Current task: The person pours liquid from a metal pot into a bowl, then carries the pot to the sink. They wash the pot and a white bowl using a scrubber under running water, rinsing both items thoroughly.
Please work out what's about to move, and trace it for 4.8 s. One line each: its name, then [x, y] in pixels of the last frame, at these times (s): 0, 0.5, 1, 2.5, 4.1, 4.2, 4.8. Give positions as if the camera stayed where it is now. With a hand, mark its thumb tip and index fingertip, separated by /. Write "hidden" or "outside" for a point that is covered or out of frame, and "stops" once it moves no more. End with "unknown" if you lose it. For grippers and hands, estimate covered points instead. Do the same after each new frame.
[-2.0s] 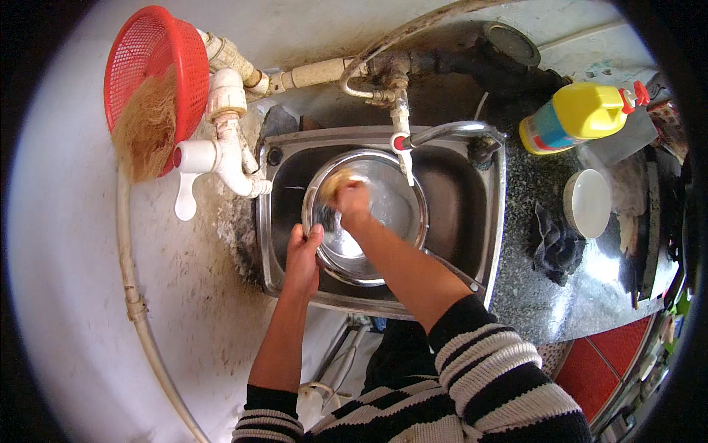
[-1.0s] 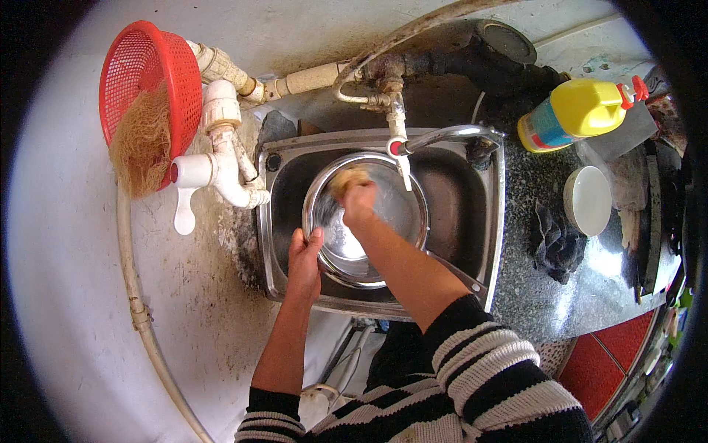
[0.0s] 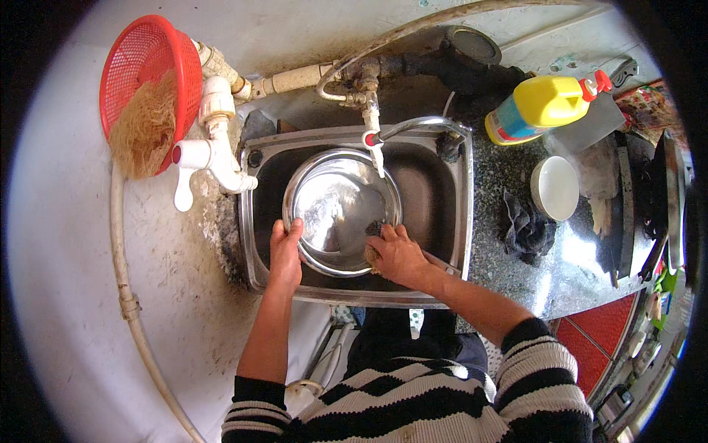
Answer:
tan loofah scrubber with steel wool: [374, 246] [357, 183] [306, 202] [345, 219] [325, 222] [319, 213] [331, 196]
right hand: [376, 259]/[375, 247] [355, 202]/[350, 192] [309, 202]/[308, 186] [353, 227]/[353, 219] [333, 227]/[335, 218] [328, 217]/[331, 210] [331, 203]/[339, 202]

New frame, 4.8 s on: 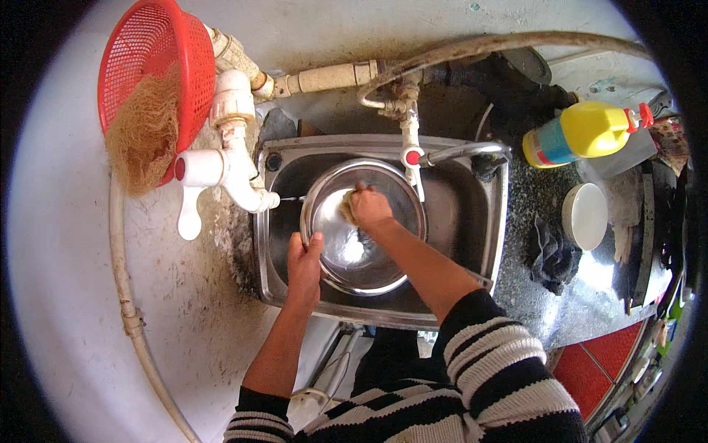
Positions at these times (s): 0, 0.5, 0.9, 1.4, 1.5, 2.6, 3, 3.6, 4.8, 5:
stainless steel pot: [363, 227] [361, 227] [362, 227] [362, 228] [363, 230] [325, 236] [364, 234] [363, 230] stops
tan loofah scrubber with steel wool: [350, 206] [367, 219] [365, 215] [352, 198] [368, 232] [379, 248] [390, 219] [332, 211] [371, 232] [376, 235]
left hand: [318, 237]/[317, 244] [320, 235]/[318, 244] [317, 234]/[316, 244] [317, 236]/[316, 247] [320, 235]/[318, 247] [321, 261]/[312, 270] [316, 247]/[317, 256] [319, 250]/[321, 255] [317, 248]/[317, 251] [317, 252]/[318, 249]
right hand: [350, 213]/[358, 212] [361, 221]/[369, 213] [365, 215]/[370, 211] [349, 210]/[348, 204] [367, 227]/[369, 224] [388, 232]/[383, 219] [404, 199]/[399, 177] [347, 217]/[340, 204] [362, 228]/[357, 214] [364, 245]/[349, 224]

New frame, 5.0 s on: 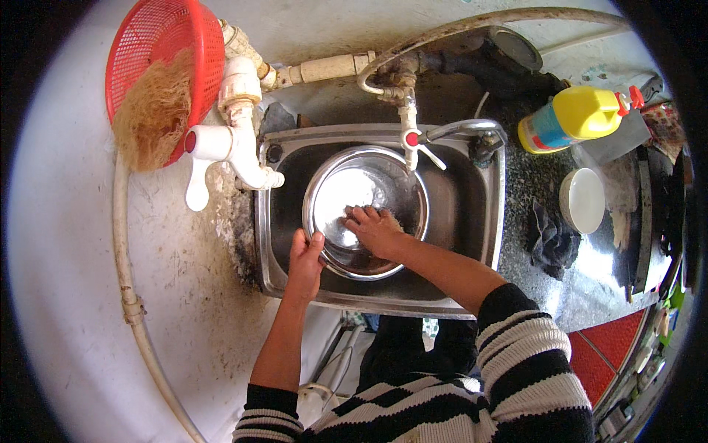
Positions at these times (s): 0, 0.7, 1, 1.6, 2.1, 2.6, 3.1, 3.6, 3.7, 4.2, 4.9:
tan loofah scrubber with steel wool: [378, 224] [367, 191] [352, 194] [345, 231] [349, 228] [377, 235] [377, 235] [363, 217] [346, 209] [333, 210] [358, 225]
right hand: [366, 235]/[352, 214] [363, 196]/[359, 183] [344, 195]/[348, 186] [333, 216]/[332, 209] [334, 208]/[332, 200] [397, 216]/[398, 195] [395, 240]/[414, 179] [357, 208]/[362, 198] [344, 196]/[350, 188] [333, 211]/[334, 200] [357, 206]/[357, 196]

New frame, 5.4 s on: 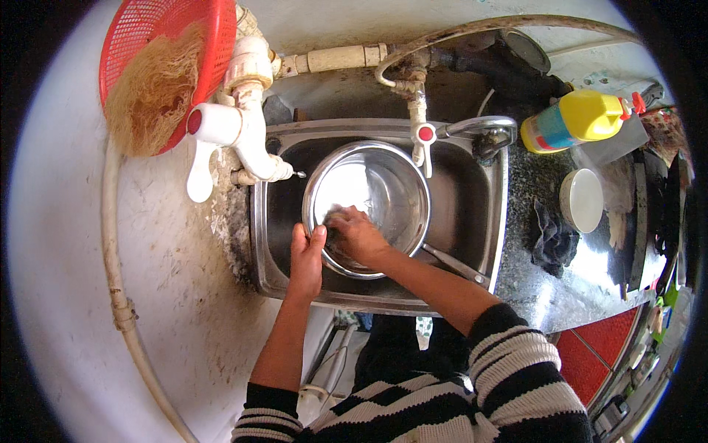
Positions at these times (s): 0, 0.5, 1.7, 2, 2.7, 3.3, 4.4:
stainless steel pot: [366, 209] [366, 210] [369, 209] [366, 210] [368, 209] [367, 210] [324, 228]
tan loofah scrubber with steel wool: [340, 230] [352, 232] [329, 214] [344, 231] [351, 223] [350, 237] [296, 211]
left hand: [324, 226]/[321, 234] [322, 225]/[319, 235] [322, 225]/[318, 234] [323, 227]/[318, 234] [322, 227]/[319, 235] [322, 226]/[318, 235] [296, 243]/[279, 257]
right hand: [338, 238]/[332, 219] [361, 236]/[355, 224] [331, 212]/[333, 206] [348, 226]/[347, 217] [354, 227]/[352, 219] [348, 229]/[361, 218] [320, 207]/[293, 177]

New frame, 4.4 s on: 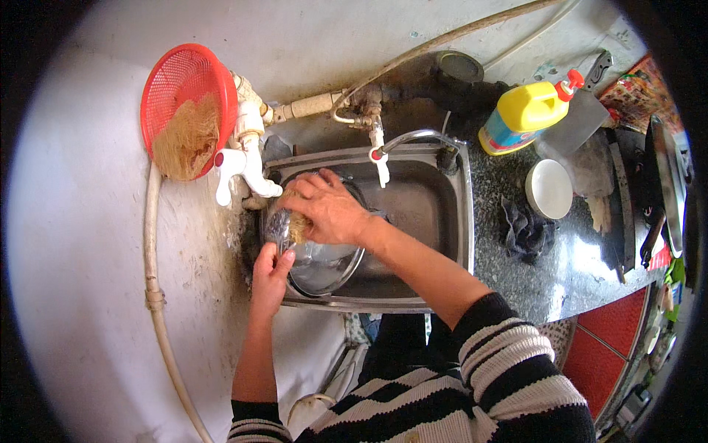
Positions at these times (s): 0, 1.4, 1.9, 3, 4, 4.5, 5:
stainless steel pot: [315, 238] [319, 214] [360, 225] stops
tan loofah scrubber with steel wool: [291, 224] [386, 221] [353, 208] [329, 237] [325, 222] [325, 216] [365, 232]
left hand: [294, 251]/[281, 263] [324, 270]/[318, 281] [322, 248]/[323, 258] [316, 245]/[317, 252] stops
right hand: [311, 222]/[288, 199] [385, 226]/[399, 212] [377, 219]/[365, 192] [330, 247]/[327, 237] [326, 230]/[328, 223] [331, 221]/[331, 213] [360, 232]/[370, 210]

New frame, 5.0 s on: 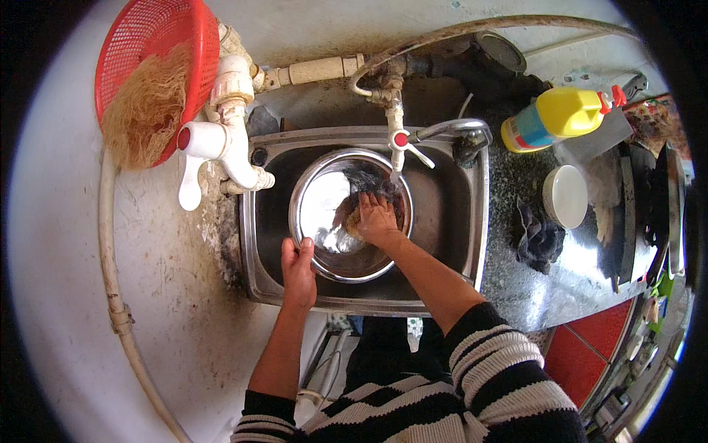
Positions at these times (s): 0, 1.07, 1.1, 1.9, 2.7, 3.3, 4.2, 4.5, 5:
stainless steel pot: [352, 215] [351, 216] [349, 216] [327, 221] [323, 230] [347, 212] stops
tan loofah scrubber with steel wool: [358, 220] [348, 193] [361, 191] [370, 208] [387, 204] [365, 175] [364, 250] [370, 231] [380, 207]
left hand: [307, 239]/[307, 246] [308, 240]/[308, 249] [308, 241]/[308, 249] [320, 250]/[305, 265] [295, 255]/[289, 277] [328, 244]/[320, 257] [311, 239]/[306, 253] stops
right hand: [353, 221]/[364, 196] [348, 199]/[352, 182] [350, 207]/[356, 190] [379, 213]/[383, 201] [393, 214]/[397, 194] [374, 205]/[363, 197] [367, 251]/[361, 236] [374, 247]/[368, 232] [384, 223]/[373, 207]

